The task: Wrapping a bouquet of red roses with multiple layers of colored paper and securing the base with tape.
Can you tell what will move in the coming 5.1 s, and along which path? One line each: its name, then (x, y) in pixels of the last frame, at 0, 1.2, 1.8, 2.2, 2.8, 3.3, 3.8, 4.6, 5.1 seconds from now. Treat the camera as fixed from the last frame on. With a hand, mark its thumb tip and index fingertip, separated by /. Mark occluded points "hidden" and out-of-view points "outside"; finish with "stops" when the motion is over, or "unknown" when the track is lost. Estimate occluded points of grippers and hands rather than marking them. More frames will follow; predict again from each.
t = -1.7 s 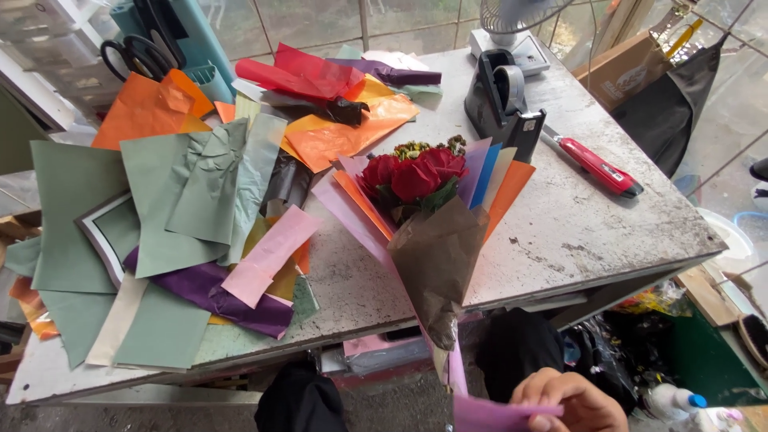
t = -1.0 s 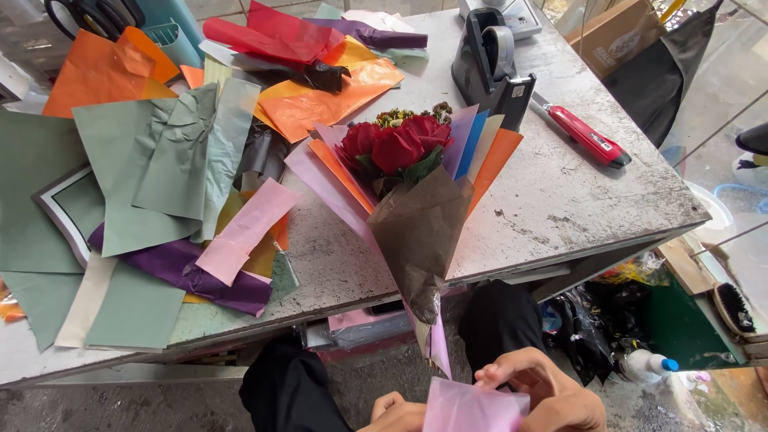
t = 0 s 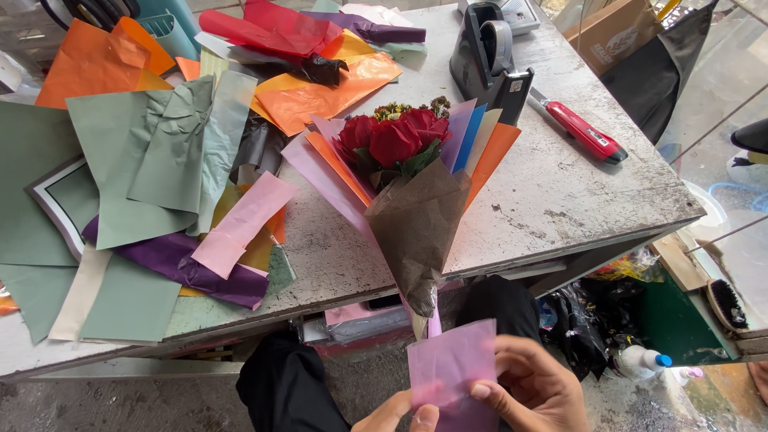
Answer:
translucent pink-lilac wrapping sheet: (454, 374) hidden (429, 337) (428, 324) (431, 309) (431, 299) (435, 308) (429, 305) (429, 306)

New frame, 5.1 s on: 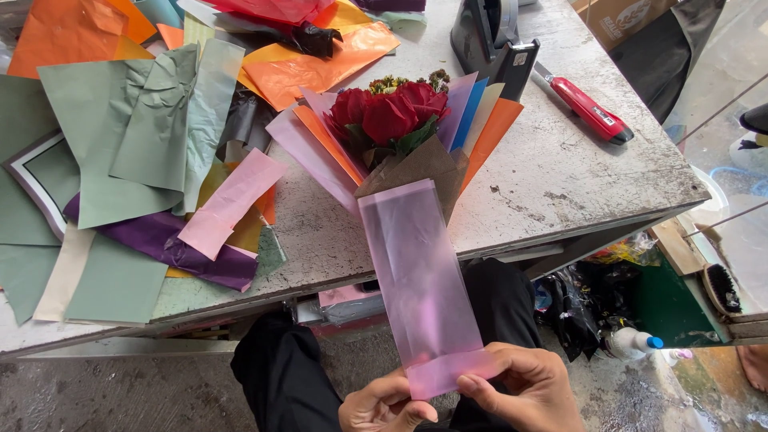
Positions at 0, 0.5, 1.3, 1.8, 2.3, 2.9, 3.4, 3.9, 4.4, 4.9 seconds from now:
translucent pink-lilac wrapping sheet: (422, 288) (414, 294) (404, 298) (400, 302) (404, 301) (409, 296) (426, 349) (447, 416) (443, 366) (431, 386)
left hand: (429, 410)/(420, 389) (430, 399)/(420, 399) (432, 387)/(411, 339) (423, 377)/(431, 358) (415, 375)/(381, 337) (416, 377)/(414, 383) unknown
right hand: (461, 382)/(464, 386) (456, 385)/(466, 394) (461, 375)/(466, 374) (459, 376)/(457, 337) (461, 371)/(468, 334) (465, 370)/(460, 371) outside/(501, 420) (462, 367)/(467, 372) (450, 295)/(443, 295) (486, 305)/(472, 297)

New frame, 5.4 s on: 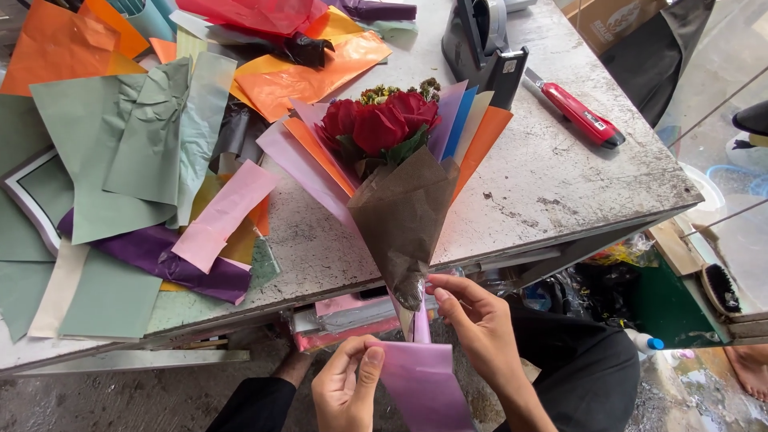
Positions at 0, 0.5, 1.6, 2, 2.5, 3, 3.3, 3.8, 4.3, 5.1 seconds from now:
translucent pink-lilac wrapping sheet: (424, 386) (428, 373) (429, 371) (427, 379) (434, 385) (431, 366) (432, 367) (437, 366) (439, 366) (430, 364)
left hand: (375, 349)/(385, 350) (379, 343)/(390, 339) (382, 346)/(393, 346) (375, 363)/(381, 359) (389, 342)/(388, 331) (386, 303)/(387, 295) (383, 302)/(393, 299) (386, 303)/(393, 298) (385, 304)/(390, 295) (385, 302)/(378, 305)
right hand: (438, 294)/(427, 281) (435, 302)/(427, 278) (442, 299)/(429, 281) (466, 306)/(446, 299) (450, 335)/(445, 340) (441, 297)/(433, 306) (440, 294)/(432, 303) (445, 291)/(434, 300) (439, 288)/(429, 292) (431, 291)/(439, 291)

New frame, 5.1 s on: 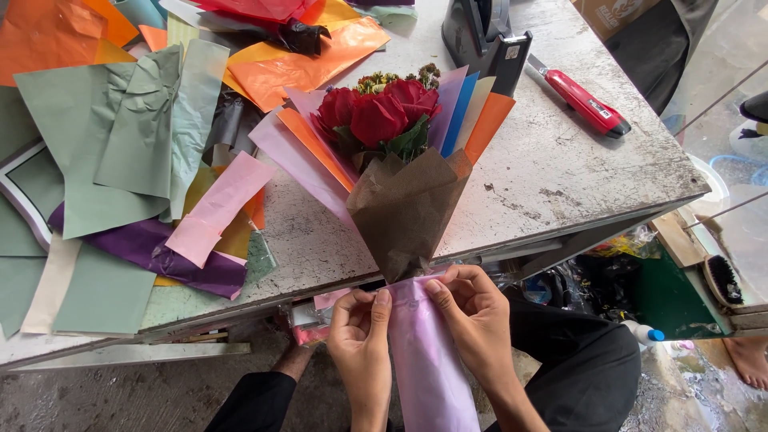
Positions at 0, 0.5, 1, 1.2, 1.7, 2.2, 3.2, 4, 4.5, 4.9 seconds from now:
left hand: (383, 297)/(376, 299) (385, 301)/(381, 287) (389, 302)/(387, 285) (390, 301)/(389, 286) (389, 299)/(389, 290) (383, 297)/(370, 287) (386, 291)/(385, 274) (381, 293)/(382, 280) (382, 289)/(382, 281) (384, 293)/(396, 278)
right hand: (430, 286)/(438, 285) (440, 286)/(440, 277) (433, 286)/(429, 276) (433, 285)/(428, 275) (430, 289)/(427, 285) (434, 284)/(435, 278) (436, 272)/(434, 270) (434, 276)/(433, 269) (433, 282)/(425, 274) (432, 283)/(424, 273)

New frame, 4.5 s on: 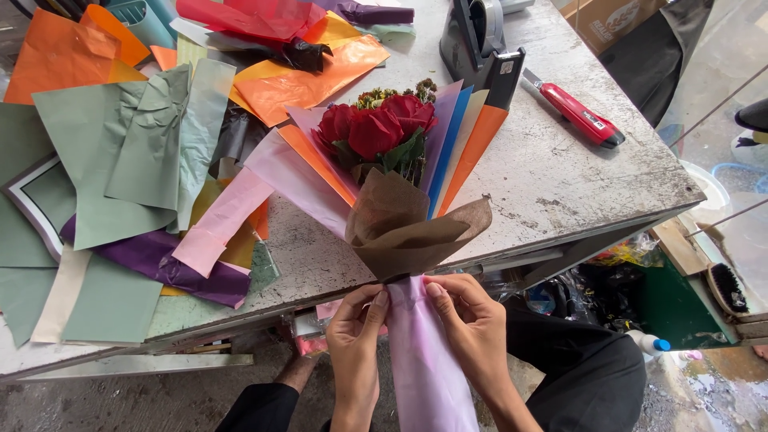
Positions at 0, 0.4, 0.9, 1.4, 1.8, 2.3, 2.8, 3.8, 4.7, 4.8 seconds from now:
translucent pink-lilac wrapping sheet: (426, 360) (428, 361) (425, 361) (427, 364) (418, 363) (418, 363) (413, 363) (416, 373) (421, 356) (421, 357)
left hand: (381, 298)/(382, 290) (384, 302)/(396, 287) (388, 294)/(418, 278) (387, 296)/(421, 285) (383, 291)/(426, 285) (377, 289)/(424, 282) (389, 288)/(421, 284) (390, 292)/(419, 282) (390, 287)/(432, 281) (391, 287)/(431, 280)
right hand: (431, 291)/(423, 282) (430, 291)/(422, 282) (429, 298)/(423, 281) (432, 301)/(427, 279) (419, 303)/(421, 290) (416, 303)/(420, 290) (418, 304)/(421, 288) (390, 306)/(381, 290) (386, 259)/(365, 233) (386, 259)/(365, 232)

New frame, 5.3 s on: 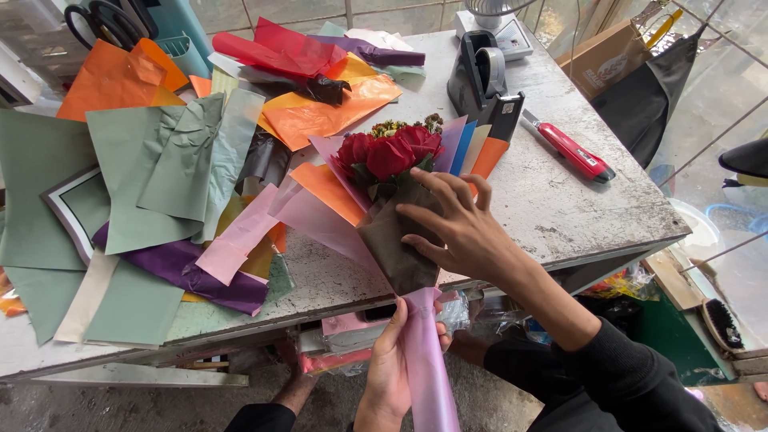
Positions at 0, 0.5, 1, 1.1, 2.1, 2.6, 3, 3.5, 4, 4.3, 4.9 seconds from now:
translucent pink-lilac wrapping sheet: (426, 365) (429, 362) (430, 368) (430, 367) (470, 364) (500, 370) (504, 377) (503, 374) (525, 373) (520, 370) (517, 379)
bouquet of red roses in layered paper: (397, 202) (397, 202) (398, 203) (398, 202) (405, 211) (409, 208) stops
left hand: (401, 298)/(438, 294) (401, 298)/(438, 291) (405, 305)/(423, 293) (404, 299)/(430, 295) (433, 323)/(470, 311) (446, 306)/(474, 291) (444, 302)/(487, 290) (443, 306)/(480, 290) (455, 300)/(483, 283) (452, 295)/(485, 278) (460, 296)/(486, 277)
right hand: (404, 239)/(399, 209) (449, 205)/(447, 195) (408, 304)/(385, 283) (406, 292)/(386, 267) (469, 376)/(471, 338) (480, 346)/(482, 314) (475, 337)/(480, 316) (478, 333)/(475, 302) (491, 326)/(483, 298) (489, 326)/(482, 297) (481, 331)/(474, 297)

